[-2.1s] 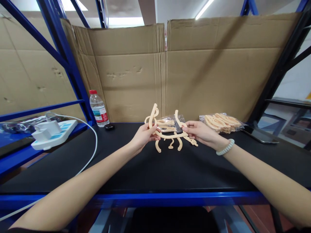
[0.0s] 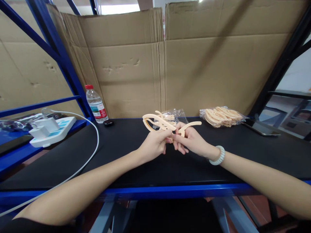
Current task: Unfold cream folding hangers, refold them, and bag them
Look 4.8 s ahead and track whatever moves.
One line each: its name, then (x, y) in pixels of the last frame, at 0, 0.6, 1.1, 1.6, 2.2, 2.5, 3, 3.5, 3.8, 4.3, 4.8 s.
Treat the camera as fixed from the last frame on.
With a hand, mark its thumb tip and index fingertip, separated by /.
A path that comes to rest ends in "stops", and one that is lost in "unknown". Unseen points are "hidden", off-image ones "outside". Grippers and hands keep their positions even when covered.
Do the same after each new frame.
cream folding hanger: (158, 122) (155, 119) (157, 121) (154, 120) (155, 120) (155, 120) (157, 121) (157, 121) (157, 121) (160, 128) (158, 112)
small cream hanger clip: (188, 126) (187, 121) (189, 119) (196, 113) (189, 132) stops
left hand: (165, 142)/(172, 144) (163, 135)/(167, 139) (164, 138)/(168, 142) (166, 135)/(166, 136) (168, 137)/(165, 136) (168, 137)/(166, 136) (168, 138)/(166, 138) (168, 138)/(166, 138) (168, 138)/(167, 138) (169, 141)/(172, 138) (160, 127)/(162, 121)
right hand: (170, 136)/(177, 134) (179, 123)/(177, 128) (188, 116)/(189, 123) (191, 121)/(192, 124) (189, 131)/(189, 132) (191, 129)/(190, 130) (186, 137)/(185, 137) (188, 143)/(184, 137) (189, 139)/(186, 135) (173, 138)/(168, 134) (194, 110)/(193, 110)

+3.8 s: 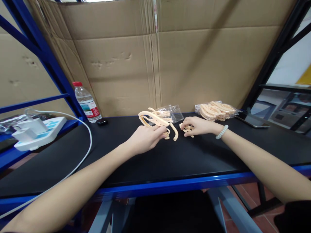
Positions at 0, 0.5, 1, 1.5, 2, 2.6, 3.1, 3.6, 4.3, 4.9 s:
cream folding hanger: (152, 118) (155, 125) (152, 109) (149, 121) (149, 124) (152, 126) (153, 125) (144, 118) stops
curved cream hanger arm: hidden hidden (175, 113) (175, 121) (185, 121) (186, 123) (185, 121) (189, 117) (178, 131) (178, 132)
left hand: (164, 135)/(163, 135) (165, 138)/(167, 134) (155, 123)/(156, 118) (157, 118)/(157, 122) (164, 122)/(162, 127) (165, 126)/(164, 133) (166, 124)/(166, 134) (156, 116)/(157, 126) (153, 114)/(155, 123) (153, 115)/(156, 123)
right hand: (184, 135)/(182, 131) (168, 135)/(163, 130) (188, 105)/(188, 106) (183, 110)/(183, 111) (171, 133)/(170, 133) (174, 133)/(173, 139) (176, 133)/(172, 141) (178, 125)/(174, 126) (180, 136)/(176, 141) (177, 141)/(174, 137)

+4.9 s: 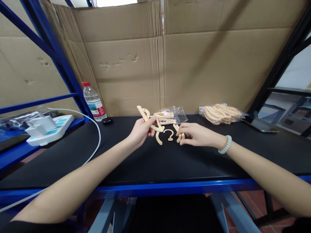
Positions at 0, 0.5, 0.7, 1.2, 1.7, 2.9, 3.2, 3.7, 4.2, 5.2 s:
cream folding hanger: (147, 119) (149, 120) (154, 122) (170, 126) (172, 127) (168, 128) (165, 139) (156, 151) (150, 154) (139, 149)
small cream hanger clip: hidden hidden hidden hidden hidden (187, 135) (188, 143) (188, 145) (189, 146) (196, 122)
cream hanger hook: hidden hidden hidden hidden hidden (170, 156) (166, 160) (152, 173) (143, 180) hidden
left hand: (157, 115)/(160, 124) (159, 118)/(161, 127) (167, 123)/(164, 125) (174, 136)/(168, 127) (172, 131)/(171, 126) (168, 130)/(171, 124) (168, 134)/(172, 127) (167, 137)/(167, 139) (163, 139)/(168, 139) (159, 123)/(158, 131)
right hand: (180, 142)/(177, 139) (178, 142)/(177, 140) (175, 133)/(172, 129) (175, 126)/(176, 131) (174, 129)/(172, 124) (180, 120)/(178, 125) (175, 128)/(170, 134) (173, 136)/(173, 144) (174, 139)/(176, 145) (192, 114)/(191, 119)

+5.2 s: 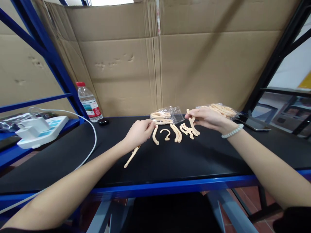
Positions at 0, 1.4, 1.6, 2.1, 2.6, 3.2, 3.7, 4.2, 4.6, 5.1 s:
cream folding hanger: (135, 150) (147, 142) (148, 140) (152, 138) (157, 125) (154, 121) (147, 124) (146, 119) (150, 132) (152, 137)
small cream hanger clip: (191, 122) (191, 129) stops
cream hanger hook: hidden (153, 160) (153, 159) (161, 151) (180, 119) (183, 122) (182, 124) (180, 124) (183, 129) (182, 129)
left hand: (155, 124)/(155, 131) (154, 121)/(154, 127) (153, 121)/(153, 126) (150, 117)/(151, 122) (145, 112)/(143, 114) (168, 133)/(168, 131) (163, 135)/(164, 141) (161, 133)/(163, 136) (145, 134)/(151, 134) (147, 141)/(153, 143)
right hand: (188, 114)/(187, 119) (192, 127)/(190, 128) (191, 130)/(190, 131) (188, 117)/(186, 120) (170, 135)/(167, 127) (171, 135)/(172, 134) (170, 140)/(171, 136) (172, 134)/(170, 137) (179, 118)/(174, 122) (179, 119)/(175, 123)

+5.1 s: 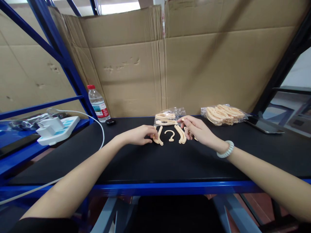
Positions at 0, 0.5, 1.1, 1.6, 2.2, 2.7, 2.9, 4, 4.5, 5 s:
cream hanger hook: (187, 130) (180, 128) (177, 130) (171, 133) stops
left hand: (152, 141)/(157, 143) (160, 147)/(163, 137) (167, 146)/(164, 141) (166, 146)/(164, 141) (166, 145)/(164, 141) (166, 145)/(164, 140) (166, 144)/(164, 140) (159, 131)/(162, 133) (150, 123)/(156, 123) (152, 127)/(156, 125)
right hand: (183, 120)/(179, 124) (180, 126)/(175, 128) (177, 129)/(172, 130) (170, 140)/(168, 140) (171, 136)/(167, 134) (182, 141)/(178, 136) (182, 147)/(178, 140) (196, 130)/(192, 126) (188, 117)/(185, 117) (175, 121)/(176, 122)

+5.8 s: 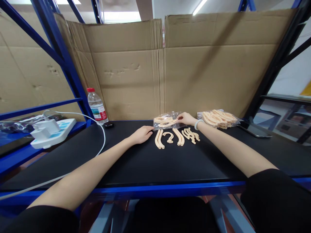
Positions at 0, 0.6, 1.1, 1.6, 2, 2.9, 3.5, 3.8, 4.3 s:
cream folding hanger: (168, 121) (182, 120) (177, 125) (168, 137) (166, 134) (160, 131) (168, 134) (166, 129) (165, 135)
left hand: (152, 132)/(154, 129) (152, 126)/(154, 122) (164, 131)/(164, 126) (170, 138)/(169, 133) (165, 128)/(163, 126) (152, 118)/(150, 117) (152, 125)/(156, 118) (171, 144)/(181, 138) (173, 141)/(172, 139)
right hand: (176, 122)/(177, 122) (191, 116)/(190, 115) (188, 114)/(187, 114) (180, 127)/(180, 125) (177, 135)/(173, 136) (176, 132)/(179, 137) (183, 123)/(187, 124) (184, 121)/(188, 123) (180, 141)/(186, 139)

